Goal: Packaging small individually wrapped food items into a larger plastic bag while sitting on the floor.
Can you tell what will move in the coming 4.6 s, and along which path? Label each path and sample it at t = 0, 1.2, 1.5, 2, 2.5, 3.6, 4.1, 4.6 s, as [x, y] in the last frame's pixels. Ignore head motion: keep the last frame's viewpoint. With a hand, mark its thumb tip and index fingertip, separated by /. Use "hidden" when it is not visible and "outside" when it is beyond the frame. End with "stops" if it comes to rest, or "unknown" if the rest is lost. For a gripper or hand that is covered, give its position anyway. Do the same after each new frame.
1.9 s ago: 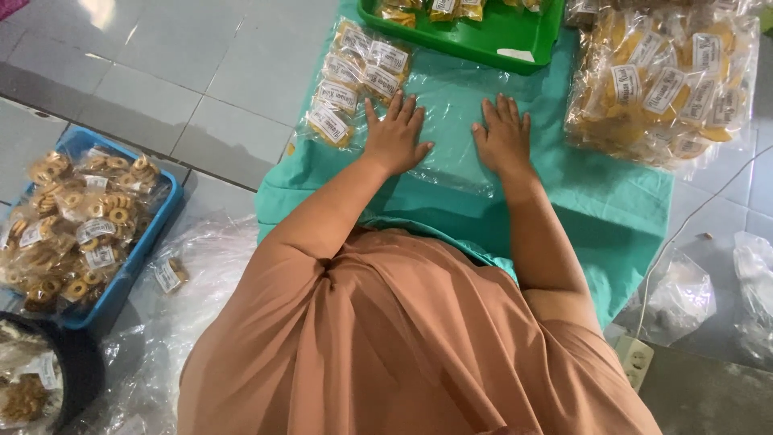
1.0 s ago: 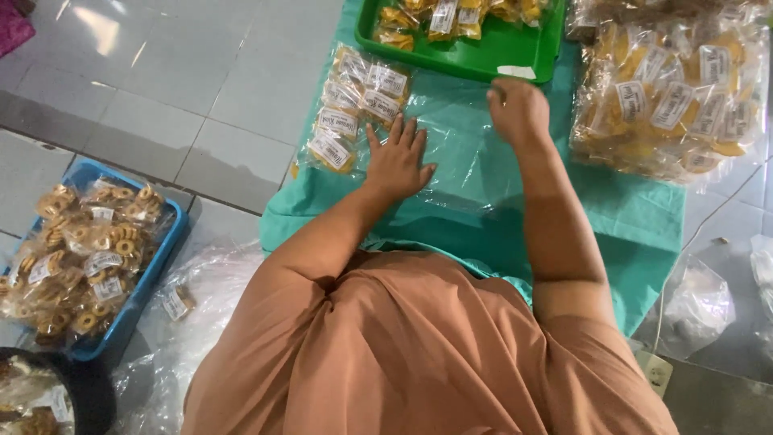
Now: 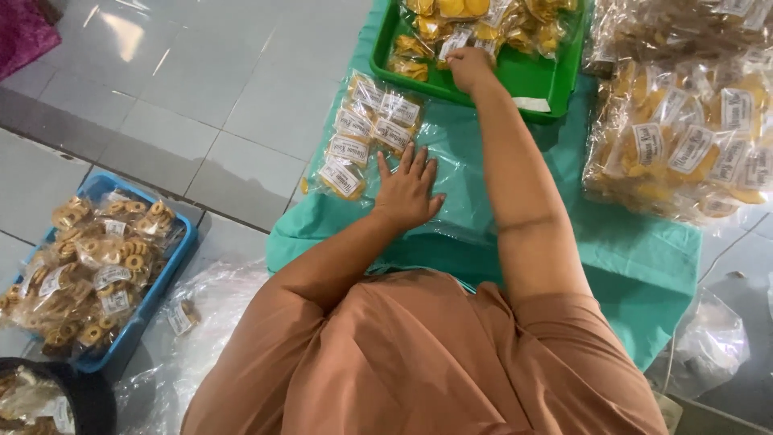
small labelled yellow snack packet: [454, 46] [639, 96] [732, 136] [501, 185] [458, 202] [478, 229] [476, 228] [485, 213]
left hand: [442, 194]/[431, 158] [443, 193]/[431, 159] [441, 172]/[429, 142] [463, 192]/[474, 194] [445, 172]/[446, 176] [473, 210]/[479, 197] [469, 208]/[473, 201] [475, 208]/[474, 203]
right hand: [450, 59]/[447, 59] [637, 130]/[650, 121] [710, 170]/[730, 163] [515, 197]/[521, 200] [489, 214]/[473, 223] [489, 207]/[490, 207] [488, 205]/[492, 204] [496, 207]/[499, 206]

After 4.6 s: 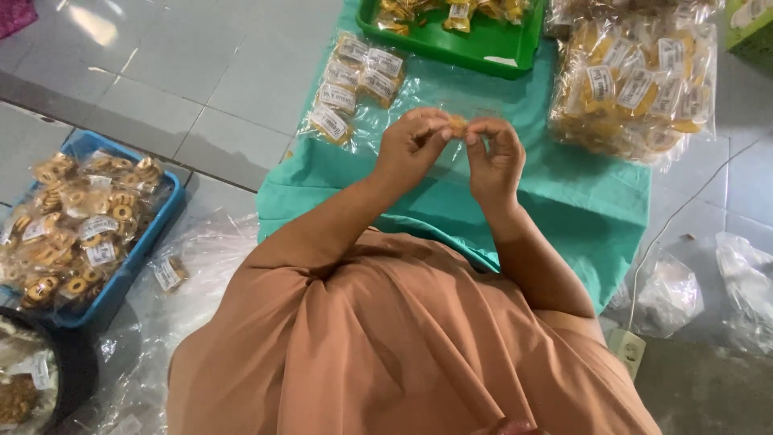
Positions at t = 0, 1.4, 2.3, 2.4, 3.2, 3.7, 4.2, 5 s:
small labelled yellow snack packet: [457, 126] [469, 129] [494, 107] [497, 106] [492, 111] [509, 111] [519, 118] [528, 119]
left hand: [448, 130]/[448, 127] [448, 153]/[437, 107] [499, 266]/[526, 226] [500, 271]/[525, 233] [481, 290]/[488, 262] [402, 325]/[410, 313] [522, 411]/[541, 402] [501, 400]/[525, 400]
right hand: [468, 132]/[470, 131] [479, 143]/[501, 98] [512, 131]/[531, 93] [509, 132]/[533, 93] [508, 132]/[524, 102] [520, 138]/[550, 99] [531, 136]/[550, 109] unknown

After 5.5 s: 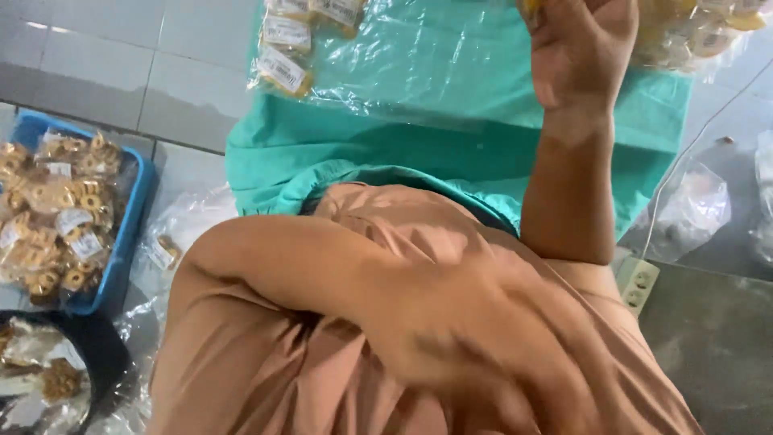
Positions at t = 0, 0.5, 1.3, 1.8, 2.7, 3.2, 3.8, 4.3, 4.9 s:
small labelled yellow snack packet: [529, 8] outside [513, 20] [467, 18] [345, 18] [328, 24] [314, 32] stops
large clear plastic bag with snack packets: [368, 54] [368, 54] [368, 54] [293, 40] [294, 26] [337, 21] [347, 32] [359, 29] [357, 18]
left hand: [428, 321]/[464, 313] [327, 125]/[301, 130] [458, 81]/[445, 44] [455, 70]/[444, 24] [434, 98]/[433, 37] [328, 63]/[303, 27] [332, 62]/[306, 25] [328, 68]/[305, 29] [357, 50]/[350, 10]
right hand: outside [565, 13]/outside [534, 50]/outside [492, 29]/outside [375, 23]/outside [364, 27]/[366, 2] [377, 46]/[356, 36] [407, 45]/[394, 26] [504, 51]/[495, 32]

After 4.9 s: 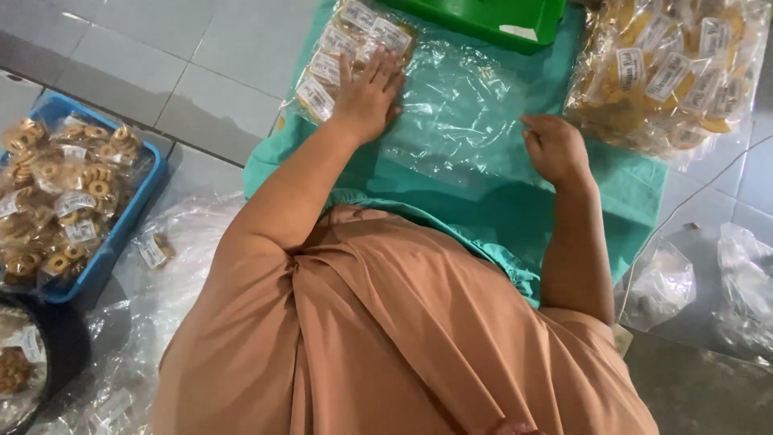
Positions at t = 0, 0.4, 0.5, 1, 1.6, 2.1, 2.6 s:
left hand: [399, 107]/[401, 73] [400, 92]/[399, 62] [413, 98]/[412, 65] [435, 136]/[435, 99] stops
right hand: [529, 137]/[524, 119] [526, 126]/[523, 108] [508, 126]/[503, 109] [448, 129]/[452, 100] [498, 122]/[507, 106] [436, 104]/[442, 79] [500, 38]/[498, 32]

